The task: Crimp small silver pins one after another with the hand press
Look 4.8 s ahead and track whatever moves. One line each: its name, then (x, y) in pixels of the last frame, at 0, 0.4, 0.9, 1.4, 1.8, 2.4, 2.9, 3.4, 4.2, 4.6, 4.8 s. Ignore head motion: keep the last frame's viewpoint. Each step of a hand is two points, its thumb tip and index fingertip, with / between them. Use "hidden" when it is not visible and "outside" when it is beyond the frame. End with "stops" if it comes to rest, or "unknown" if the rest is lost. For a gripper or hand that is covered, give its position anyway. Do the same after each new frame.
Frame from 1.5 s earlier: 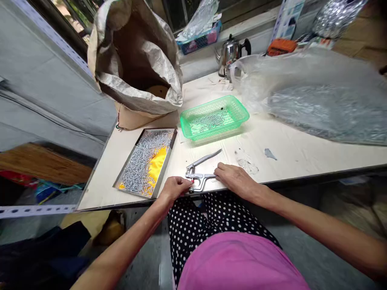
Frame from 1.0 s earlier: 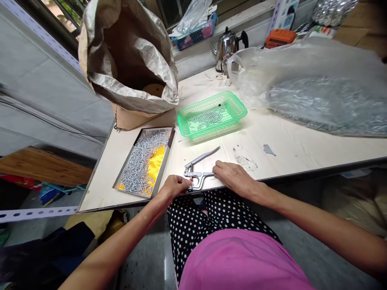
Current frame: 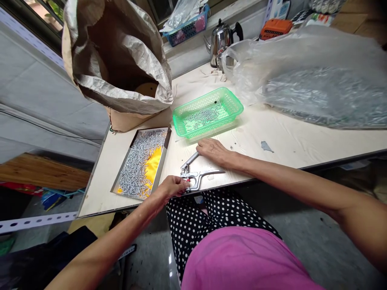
silver hand press pliers: (197, 174) (197, 174) (198, 174) (205, 168) (200, 172) (195, 177) stops
small silver pin: hidden hidden hidden hidden hidden hidden hidden hidden (141, 159) (154, 169) (183, 182)
left hand: (196, 185)/(185, 189) (196, 184)/(186, 189) (194, 177)/(191, 175) (208, 171)/(205, 166) (198, 169)/(195, 158) (185, 189)/(187, 194) (156, 153)/(158, 159) (155, 154)/(157, 157) (144, 160)/(143, 163) (156, 170)/(156, 172) (186, 181)/(183, 186)
right hand: (201, 150)/(201, 154) (209, 179)/(199, 154) (209, 175)/(199, 158) (212, 169)/(213, 166) (211, 173)/(207, 155) (180, 182)/(181, 185) (195, 132)/(191, 127) (205, 178)/(204, 178) (144, 157)/(144, 161) (156, 161)/(155, 158) (202, 176)/(200, 173)

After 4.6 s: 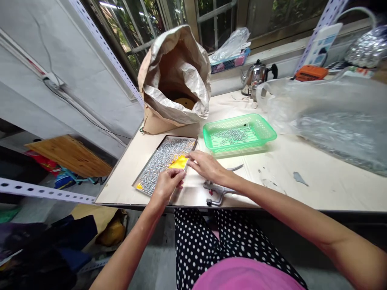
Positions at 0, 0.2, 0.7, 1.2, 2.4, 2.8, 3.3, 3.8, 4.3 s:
silver hand press pliers: (220, 190) (222, 189) (221, 189) (221, 189) (222, 189) (231, 182) (233, 180) (219, 185) (220, 192)
small silver pin: (185, 172) (209, 192) (214, 195) (213, 196) (212, 197) hidden hidden hidden hidden
left hand: (188, 173)/(185, 175) (213, 191)/(207, 196) (217, 195)/(207, 201) (219, 199)/(210, 200) (212, 193)/(208, 199) (236, 189)/(234, 177) (236, 185)/(233, 177) (256, 207)/(251, 190) (260, 222)/(253, 209)
right hand: (189, 164)/(187, 162) (230, 190)/(228, 188) (245, 192)/(241, 196) (244, 192)/(240, 196) (240, 193)/(242, 181) (240, 188)/(241, 179) (240, 185)/(239, 174) (233, 164)/(233, 164) (204, 186)/(207, 188)

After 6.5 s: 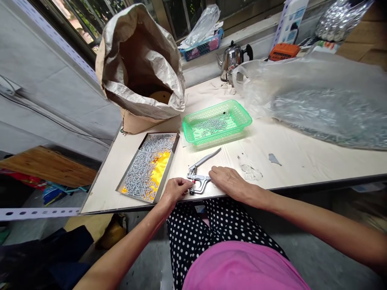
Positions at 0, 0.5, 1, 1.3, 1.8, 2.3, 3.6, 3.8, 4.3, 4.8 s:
silver hand press pliers: (203, 178) (203, 178) (202, 179) (203, 179) (203, 180) (204, 180) (199, 181) (198, 181) (199, 185) (199, 185)
left hand: (196, 183)/(191, 187) (199, 185)/(191, 191) (198, 187)/(192, 190) (199, 189)/(191, 194) (198, 190)/(192, 196) (202, 184)/(198, 175) (229, 199)/(223, 181) (232, 199)/(224, 181) (233, 220)/(229, 205) (159, 158)/(161, 161)
right hand: (216, 178)/(214, 183) (215, 179)/(214, 181) (215, 178)/(213, 181) (214, 181)/(212, 183) (214, 184)/(205, 160) (213, 181)/(203, 164) (214, 163)/(215, 161) (208, 157)/(209, 157) (180, 183)/(182, 183) (200, 155)/(199, 155)

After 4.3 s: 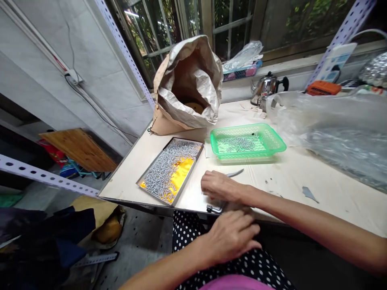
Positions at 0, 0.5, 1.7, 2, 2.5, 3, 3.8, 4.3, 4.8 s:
silver hand press pliers: (219, 201) (219, 201) (222, 196) (221, 195) (222, 195) (222, 194) (233, 193) (232, 194) (220, 195)
left hand: (262, 247)/(256, 229) (183, 161)/(183, 164) (219, 200)/(211, 205) (217, 202)/(209, 205) (218, 203)/(210, 205) (215, 201)/(209, 207) (238, 200)/(236, 187) (236, 199)/(236, 186) (263, 227)/(257, 205)
right hand: (204, 191)/(205, 191) (231, 168)/(229, 167) (235, 198)/(235, 201) (235, 198)/(235, 201) (235, 206)/(231, 177) (236, 201)/(229, 176) (246, 200)/(245, 192) (243, 201)/(240, 184) (231, 176)/(229, 176)

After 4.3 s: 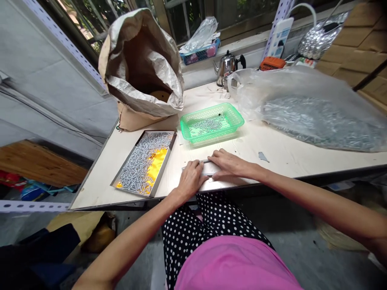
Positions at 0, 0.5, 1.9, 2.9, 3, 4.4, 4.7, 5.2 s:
silver hand press pliers: (204, 174) (193, 177) (194, 177) (195, 177) (195, 177) (205, 176) (206, 172) (203, 174)
small silver pin: hidden hidden (150, 157) (186, 184) (186, 184) hidden hidden hidden
left hand: (207, 177)/(206, 166) (227, 194)/(223, 178) (149, 158)/(151, 162) (189, 183)/(183, 190) (190, 183)/(183, 190) (207, 180)/(208, 163) (208, 177)/(206, 167) (207, 176)/(204, 166)
right hand: (212, 178)/(210, 163) (201, 158)/(200, 159) (201, 182)/(201, 180) (205, 176)/(204, 180) (205, 177)/(204, 179) (212, 181)/(206, 160) (213, 175)/(212, 168) (210, 175)/(209, 163)

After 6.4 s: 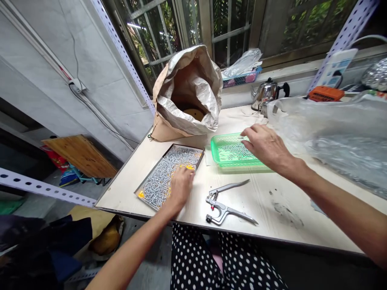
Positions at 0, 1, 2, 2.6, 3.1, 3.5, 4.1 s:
silver hand press pliers: (223, 208) (223, 207) (224, 207) (223, 209) (225, 208) (233, 211) (235, 204)
small silver pin: hidden (204, 192) (213, 213) (214, 216) (211, 215) hidden hidden
left hand: (194, 174)/(195, 174) (201, 191)/(202, 193) (219, 213)/(211, 216) (222, 218)/(211, 220) (211, 211)/(208, 218) (237, 217)/(238, 196) (236, 213)/(234, 200)
right hand: (243, 140)/(240, 140) (239, 214)/(240, 216) (240, 214)/(239, 214) (237, 220)/(231, 187) (239, 215)/(230, 192) (243, 221)/(238, 191) (243, 213)/(245, 204)

